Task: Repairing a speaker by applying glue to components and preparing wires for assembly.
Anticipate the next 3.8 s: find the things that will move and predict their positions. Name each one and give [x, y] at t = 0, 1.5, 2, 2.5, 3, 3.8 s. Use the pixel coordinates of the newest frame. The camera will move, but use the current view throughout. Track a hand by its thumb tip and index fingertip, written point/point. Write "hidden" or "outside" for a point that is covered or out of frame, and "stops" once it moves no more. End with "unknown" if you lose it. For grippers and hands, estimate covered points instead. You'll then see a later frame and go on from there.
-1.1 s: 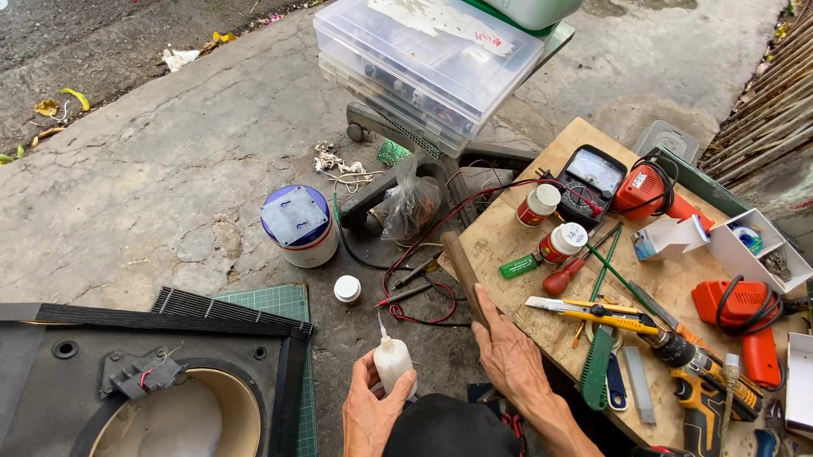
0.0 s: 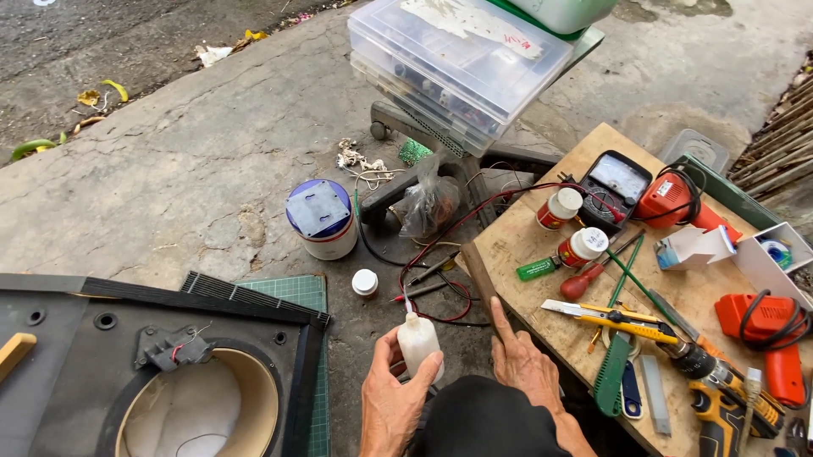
left hand: [437, 354]/[409, 329] [434, 350]/[418, 327] [433, 348]/[435, 336] [444, 355]/[410, 315] [442, 347]/[409, 312] [419, 334]/[421, 318]
right hand: [494, 344]/[497, 297] [485, 342]/[493, 298] [483, 334]/[489, 290] [482, 332]/[489, 289] [487, 344]/[496, 301] [496, 353]/[500, 308]

